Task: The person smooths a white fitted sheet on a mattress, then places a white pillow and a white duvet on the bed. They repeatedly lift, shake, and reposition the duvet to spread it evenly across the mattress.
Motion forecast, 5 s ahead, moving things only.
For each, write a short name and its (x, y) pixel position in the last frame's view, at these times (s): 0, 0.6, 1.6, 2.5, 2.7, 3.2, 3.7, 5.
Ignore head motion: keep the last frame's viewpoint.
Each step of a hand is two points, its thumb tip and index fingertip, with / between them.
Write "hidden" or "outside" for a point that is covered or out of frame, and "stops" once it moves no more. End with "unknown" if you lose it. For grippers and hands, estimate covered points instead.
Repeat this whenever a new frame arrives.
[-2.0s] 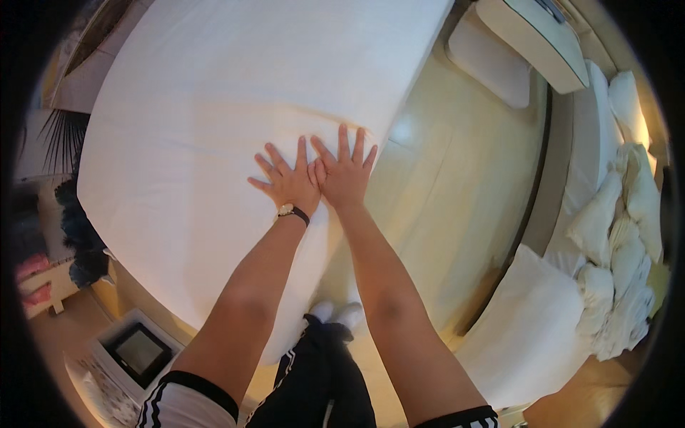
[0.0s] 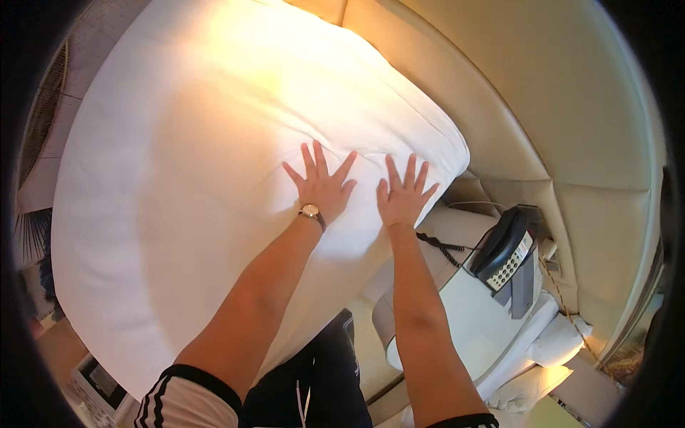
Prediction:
left hand: (351, 180)/(353, 154) (392, 97)/(386, 86) (244, 279)/(221, 266) (157, 262)/(140, 265) (160, 268)/(145, 268) (165, 269)/(150, 268) (154, 266)/(139, 262) outside
right hand: (386, 181)/(391, 159) (414, 129)/(426, 114) (357, 162)/(356, 136) (144, 284)/(131, 281) (134, 205)/(122, 197) (152, 243)/(140, 232) (295, 164)/(303, 139) (303, 331)/(305, 322)

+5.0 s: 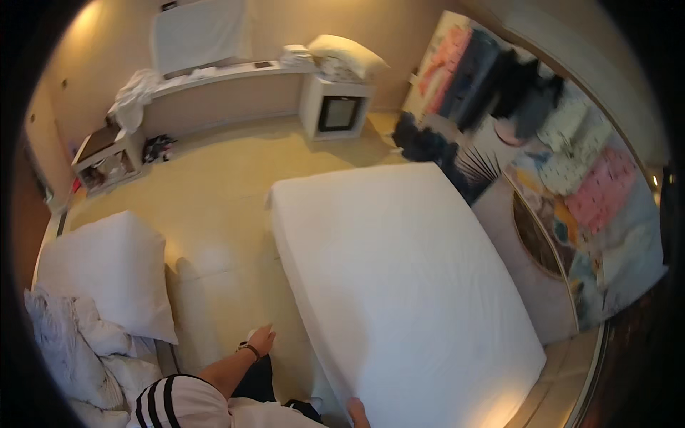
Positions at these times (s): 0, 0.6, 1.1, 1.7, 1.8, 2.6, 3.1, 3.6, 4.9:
white pillow: (348, 52) (348, 52) (348, 52) (348, 52) (348, 52) (348, 52) (348, 52) (348, 52) (331, 47)
left hand: (274, 332)/(270, 323) (156, 284)/(157, 285) (152, 314)/(153, 315) (140, 347)/(142, 350) (129, 337)/(131, 340) (170, 176)/(173, 175) (194, 140)/(195, 142) (265, 97)/(268, 98) (323, 33)/(322, 34)
right hand: (350, 398)/(350, 398) (232, 235)/(232, 231) (175, 245)/(173, 246) (124, 285)/(124, 287) (114, 285)/(112, 288) (197, 176)/(198, 176) (230, 131)/(231, 132) (291, 121)/(293, 124) (360, 66)/(357, 70)

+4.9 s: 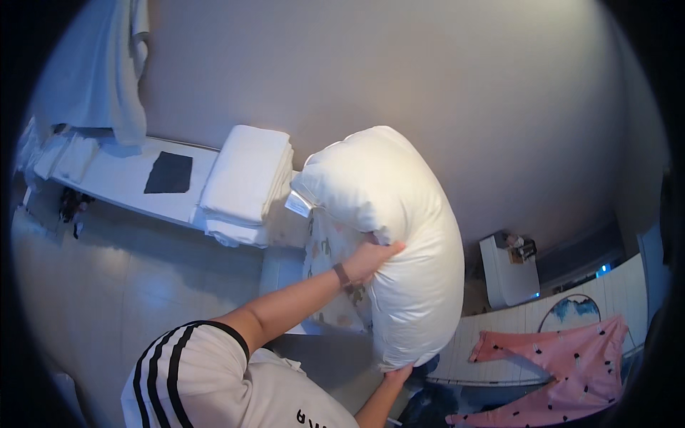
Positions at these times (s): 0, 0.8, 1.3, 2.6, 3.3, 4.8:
white pillow: (405, 235) (208, 142) (228, 153) (249, 155) stops
cactus-print storage bag: (337, 280) (337, 280) (337, 280) (386, 259) (391, 257) (402, 232)
white quilted duvet: hidden hidden hidden (428, 268) (406, 253) (422, 238)
left hand: (402, 245)/(399, 228) (123, 150)/(127, 135) (167, 201)/(178, 205) (274, 282)/(277, 271) (347, 275)/(348, 251) (443, 250)/(433, 248)
right hand: (421, 353)/(409, 342) (363, 201)/(380, 188) (311, 202)/(308, 208) (342, 332)/(338, 326) (412, 262)/(423, 256) (422, 269)/(428, 257)

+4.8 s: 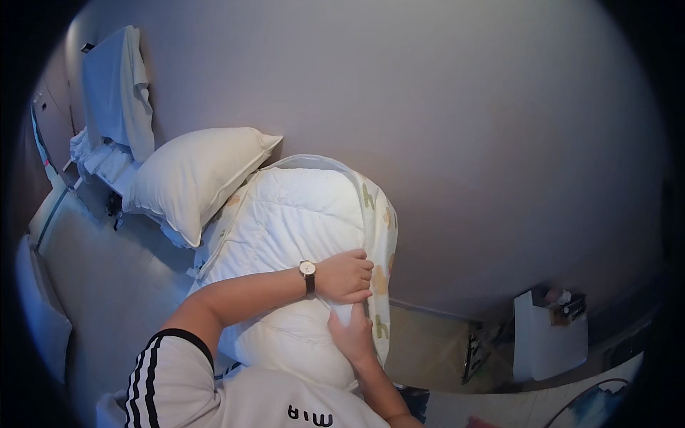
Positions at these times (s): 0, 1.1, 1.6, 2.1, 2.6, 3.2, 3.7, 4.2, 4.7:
cactus-print storage bag: (321, 262) (292, 275) (297, 285) (355, 248) (371, 262) (385, 265) stops
white quilted duvet: (300, 262) (312, 296) (311, 302) (296, 307) (269, 317) (257, 336) (294, 402) outside hidden
left hand: (368, 294)/(357, 289) (361, 389)/(340, 385) (360, 348)/(351, 345) (232, 196)/(236, 185) (258, 194)/(264, 194) (241, 169)/(250, 168) (91, 273)/(109, 245) (129, 406)/(132, 383) unknown
right hand: (334, 312)/(350, 300) (403, 277)/(392, 280) (396, 265)/(389, 261) (370, 354)/(359, 335) (360, 388)/(340, 375) (362, 414)/(358, 406) outside unknown

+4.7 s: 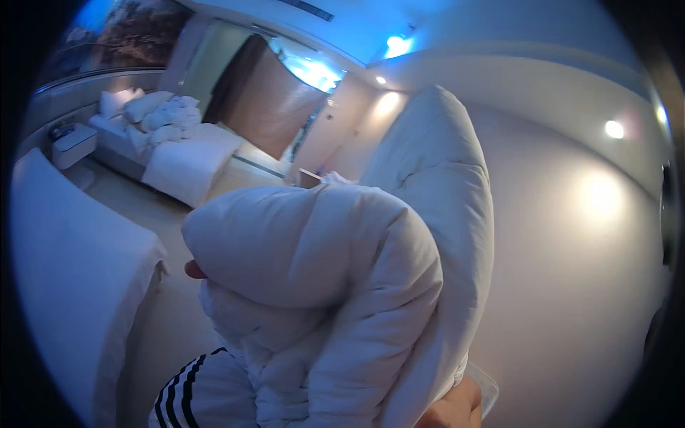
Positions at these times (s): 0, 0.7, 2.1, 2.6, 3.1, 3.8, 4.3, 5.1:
white quilted duvet: (342, 284) (104, 240) (67, 287) (63, 259) (90, 208) (86, 227) (89, 218) (102, 184)
left hand: (208, 278)/(225, 275) (40, 243)/(49, 236) (73, 329)/(68, 354) (70, 297)/(68, 303) (88, 209)/(79, 213) (102, 230)/(99, 242) (121, 211)/(116, 218) (136, 178)/(131, 181)
right hand: outside (157, 220)/(175, 231) (125, 298)/(129, 292) (124, 279)/(128, 290) (137, 241)/(134, 250) (178, 219)/(176, 223) (160, 194)/(158, 200) (123, 170)/(122, 173)

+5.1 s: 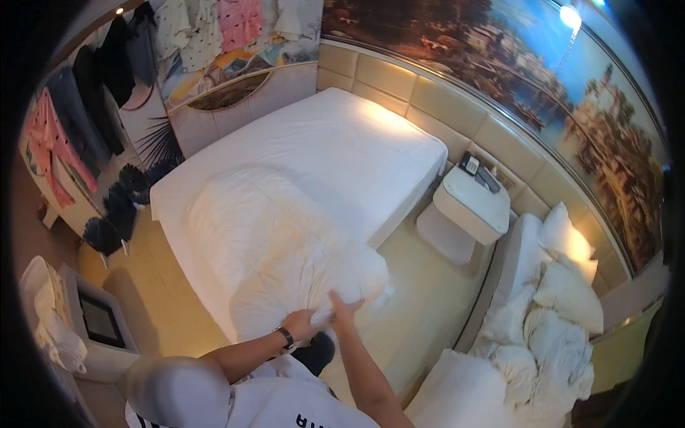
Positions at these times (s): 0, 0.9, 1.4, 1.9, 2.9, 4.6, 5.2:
white quilted duvet: (280, 251) (281, 176) (334, 128) (322, 179) (313, 187) (356, 176) (331, 187)
left hand: (315, 325)/(316, 316) (332, 187)/(325, 187) (391, 113)/(386, 111) (349, 180)/(348, 180) (301, 237)/(306, 242) (329, 237)/(328, 244) (312, 232)/(318, 234)
right hand: (334, 295)/(361, 299) (318, 159)/(312, 151) (371, 91)/(360, 82) (363, 185)/(361, 186) (360, 187)/(358, 191) (381, 195)/(379, 191) (371, 218)/(375, 228)

